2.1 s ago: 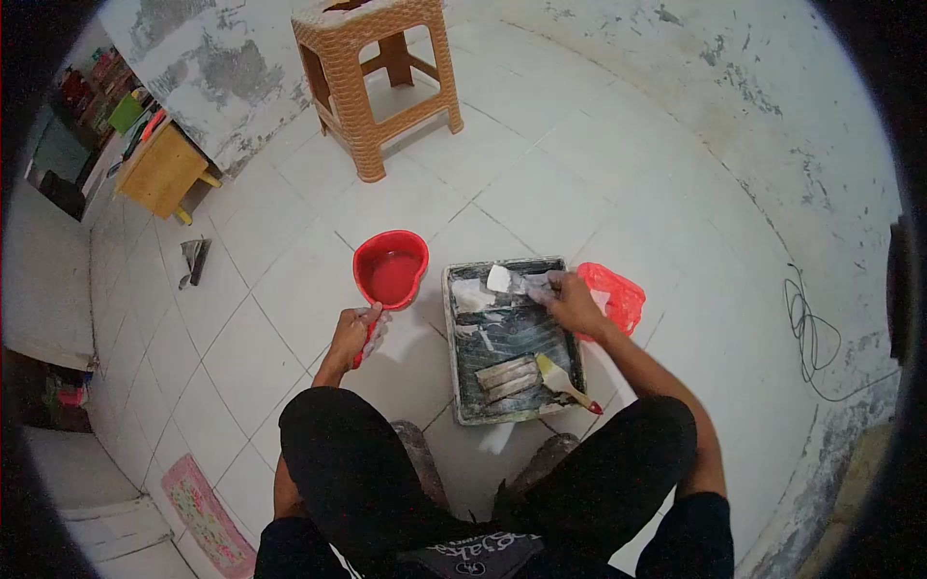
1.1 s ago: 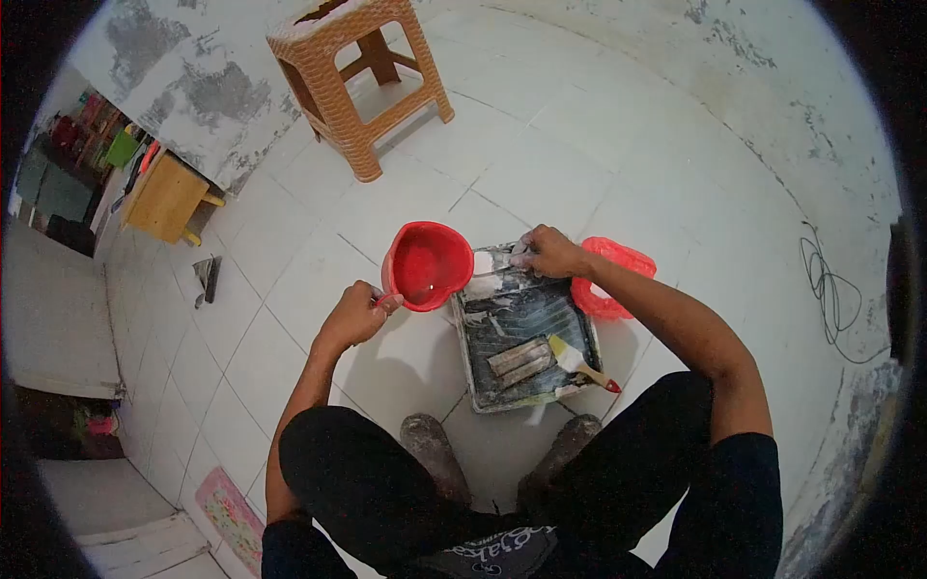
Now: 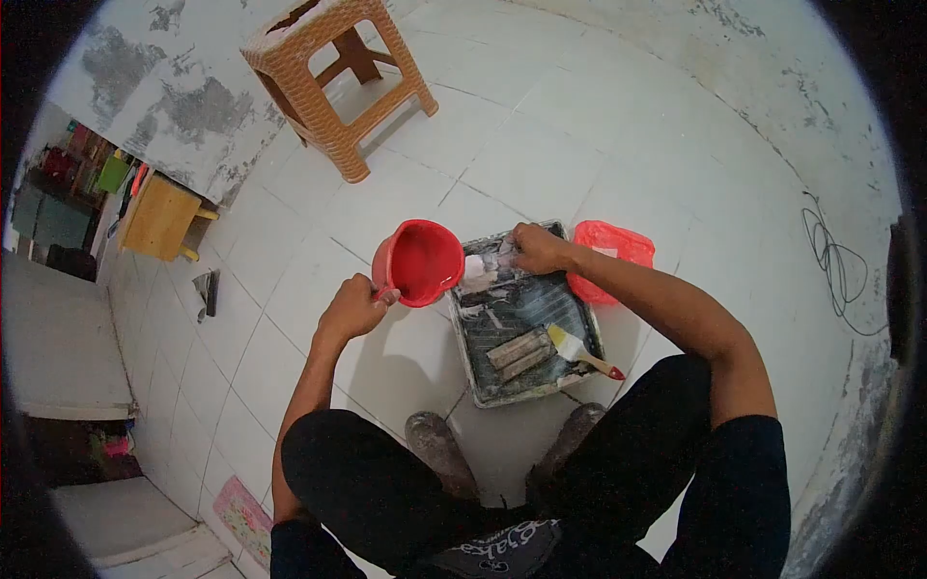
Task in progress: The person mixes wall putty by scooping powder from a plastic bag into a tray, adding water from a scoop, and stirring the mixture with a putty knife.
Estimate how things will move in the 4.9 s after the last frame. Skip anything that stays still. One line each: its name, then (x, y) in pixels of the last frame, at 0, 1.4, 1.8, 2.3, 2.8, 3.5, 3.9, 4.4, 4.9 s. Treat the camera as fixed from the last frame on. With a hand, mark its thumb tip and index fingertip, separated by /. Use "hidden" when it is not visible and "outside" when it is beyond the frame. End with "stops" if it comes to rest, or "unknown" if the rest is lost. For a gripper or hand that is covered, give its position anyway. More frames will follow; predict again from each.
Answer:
red plastic water scoop: (419, 265) (385, 280) (383, 294) (406, 265) (417, 256) (418, 257) (395, 267) (367, 302) (368, 302)
small putty knife: (490, 262) (499, 259) (499, 264) (488, 261) (488, 259) (488, 260) (492, 259) (522, 277) (494, 273)
left hand: (395, 295)/(371, 309) (368, 311)/(368, 336) (365, 326)/(362, 353) (383, 293)/(365, 319) (397, 287)/(373, 304) (398, 286)/(374, 302) (378, 302)/(371, 330) (359, 334)/(370, 353) (447, 329)/(432, 305)
right hand: (508, 262)/(514, 249) (516, 260)/(518, 258) (514, 264)/(516, 257) (504, 265)/(510, 256) (504, 258)/(508, 253) (500, 255)/(508, 250) (506, 263)/(517, 259) (537, 281)/(544, 277) (501, 281)/(504, 273)

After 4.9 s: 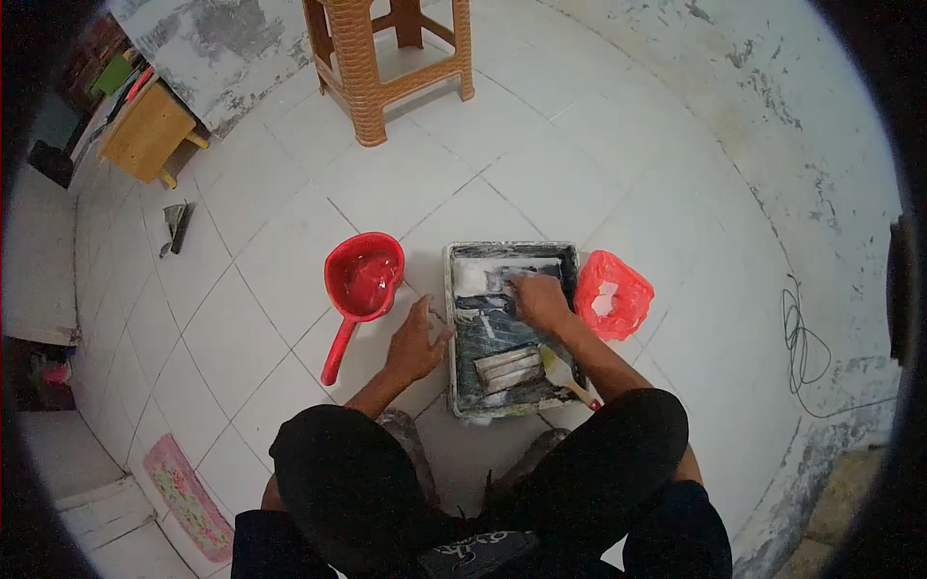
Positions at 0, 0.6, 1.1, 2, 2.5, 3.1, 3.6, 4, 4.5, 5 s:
small putty knife: (504, 282) (508, 277) (508, 275) (548, 273) (494, 271) (496, 287) (518, 276) (493, 279) (499, 287) (499, 286)
left hand: (447, 330)/(435, 302) (450, 323)/(445, 293) (455, 315)/(446, 291) (440, 313)/(447, 316) stops
right hand: (510, 292)/(513, 284) (516, 284)/(517, 275) (512, 278)/(515, 272) (562, 278)/(564, 274) (515, 280)/(513, 271) (505, 292)/(506, 285) (531, 279)/(531, 274) (505, 283)/(505, 277) (520, 292)/(522, 286) (511, 291)/(511, 284)

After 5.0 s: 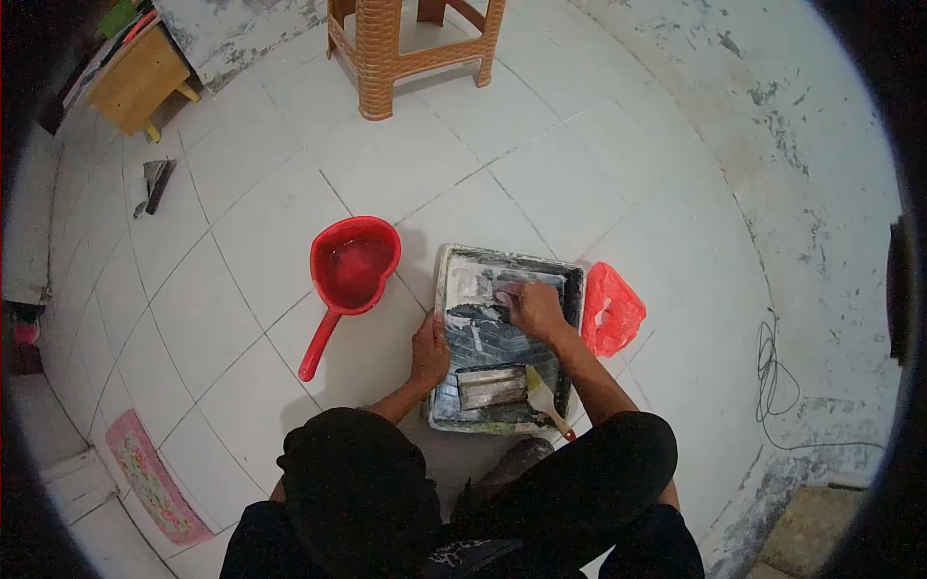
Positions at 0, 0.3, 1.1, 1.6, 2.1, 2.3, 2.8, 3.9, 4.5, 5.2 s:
red plastic water scoop: (353, 271) (353, 271) (353, 271) (353, 271) (356, 268) (366, 266) (406, 262) (434, 264) (434, 260) (350, 266)
small putty knife: (495, 291) (516, 287) (484, 305) (508, 303) (506, 300) (505, 300) (504, 301) (502, 298) (503, 297) (521, 307)
left hand: (441, 317)/(445, 317) (442, 317)/(447, 320) (440, 317)/(446, 323) (435, 329)/(428, 317) (332, 325)/(341, 340) (339, 322)/(339, 341) (365, 321)/(345, 347) (402, 315)/(368, 327) (397, 311)/(365, 325) (324, 325)/(331, 346)
right hand: (508, 298)/(509, 290) (526, 293)/(525, 284) (500, 335)/(483, 313) (519, 310)/(510, 295) (514, 310)/(526, 307) (514, 310)/(526, 307) (512, 308)/(527, 309) (510, 310)/(526, 306) (513, 313)/(524, 306) (526, 318)/(531, 307)

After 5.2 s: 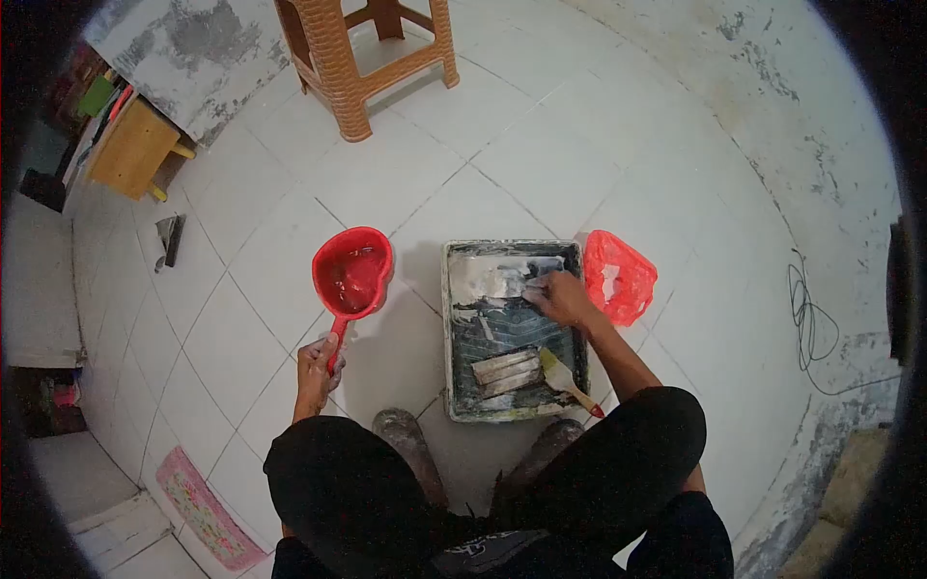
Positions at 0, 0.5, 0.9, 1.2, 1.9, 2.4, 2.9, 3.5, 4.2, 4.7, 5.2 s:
small putty knife: (521, 288) (521, 276) (496, 301) (480, 289) (483, 275) (432, 269) (445, 262) (464, 253) (455, 273) (463, 268) (491, 319)
left hand: (332, 334)/(344, 353) (419, 351)/(409, 329) (439, 319)/(450, 315) (441, 318)/(447, 335) (438, 317)/(449, 336) (443, 317)/(447, 337) (446, 316)/(450, 334) (446, 319)/(448, 335) (449, 319)/(450, 332) (453, 326)/(453, 331) (448, 318)/(454, 333)
right hand: (527, 298)/(532, 287) (538, 286)/(540, 276) (513, 310)/(513, 300) (488, 295)/(488, 287) (498, 280)/(501, 272) (422, 258)/(417, 250) (412, 264)/(401, 254) (475, 246)/(472, 226) (462, 271)/(467, 255) (479, 270)/(475, 252) (502, 333)/(503, 324)

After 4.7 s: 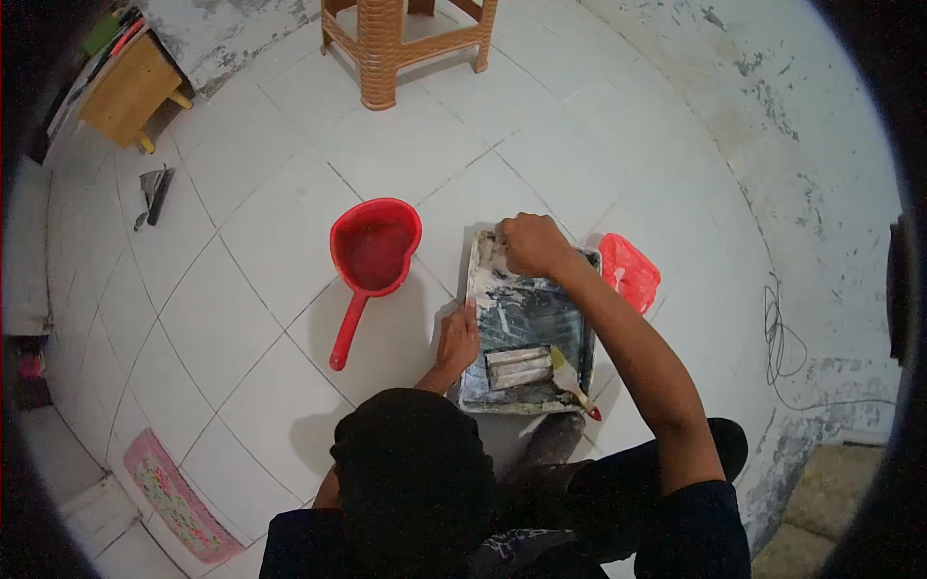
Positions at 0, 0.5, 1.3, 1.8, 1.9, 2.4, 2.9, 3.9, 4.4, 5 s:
small putty knife: (498, 253) (516, 306) (505, 287) (518, 273) (517, 276) (508, 257) (535, 271) (552, 268) (516, 273) (543, 288)
putty-stained black tray: (529, 323) (531, 323) (532, 324) (531, 324) (532, 323) (530, 321) (531, 320) (528, 321) (532, 324) (505, 336)
left hand: (472, 311)/(468, 316) (471, 303)/(471, 318) (472, 303)/(473, 300) (474, 296)/(472, 289) (473, 292)/(467, 277) (474, 293)/(472, 278) (472, 293)/(472, 280) (465, 291)/(467, 293) (464, 292)/(466, 298) (460, 282)/(459, 283)
right hand: (515, 256)/(511, 238) (527, 321)/(526, 313) (507, 289)/(497, 292) (530, 289)/(532, 278) (524, 295)/(525, 282) (530, 268)/(528, 258) (550, 281)/(546, 268) (572, 282)/(571, 270) (540, 288)/(538, 280) (558, 306)/(554, 294)

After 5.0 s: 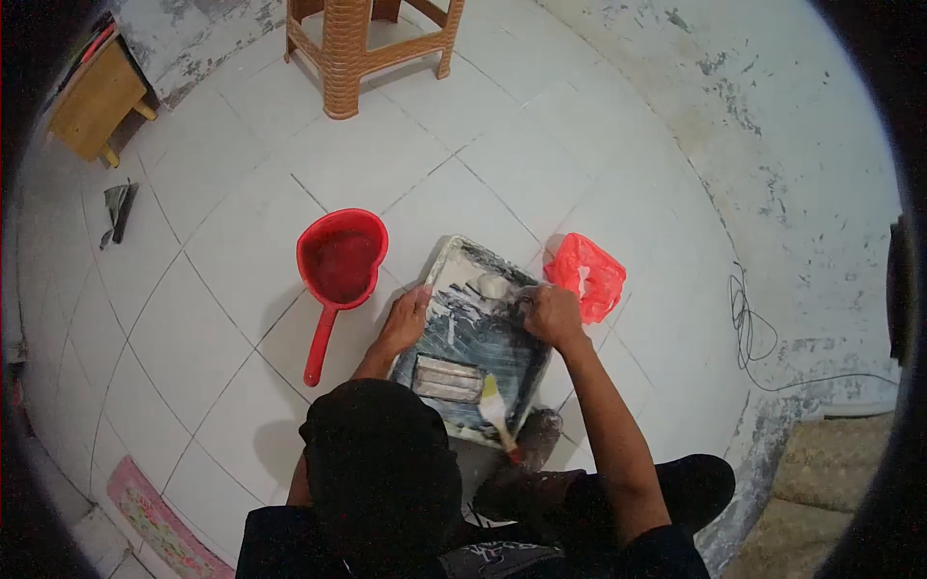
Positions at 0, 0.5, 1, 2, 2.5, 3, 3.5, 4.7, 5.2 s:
small putty knife: (510, 291) (488, 288) (470, 266) (493, 251) (499, 264) (506, 258) (521, 270) (532, 315) (497, 291)
left hand: (427, 289)/(426, 291) (432, 292)/(430, 298) (447, 301)/(443, 306) stops
right hand: (527, 308)/(521, 296) (506, 311)/(499, 290) (479, 249)/(474, 233) (508, 241)/(503, 227) (526, 260)/(506, 257) (541, 248)/(523, 247) (548, 276)/(547, 260) (538, 320)/(541, 311) (505, 306)/(506, 299)

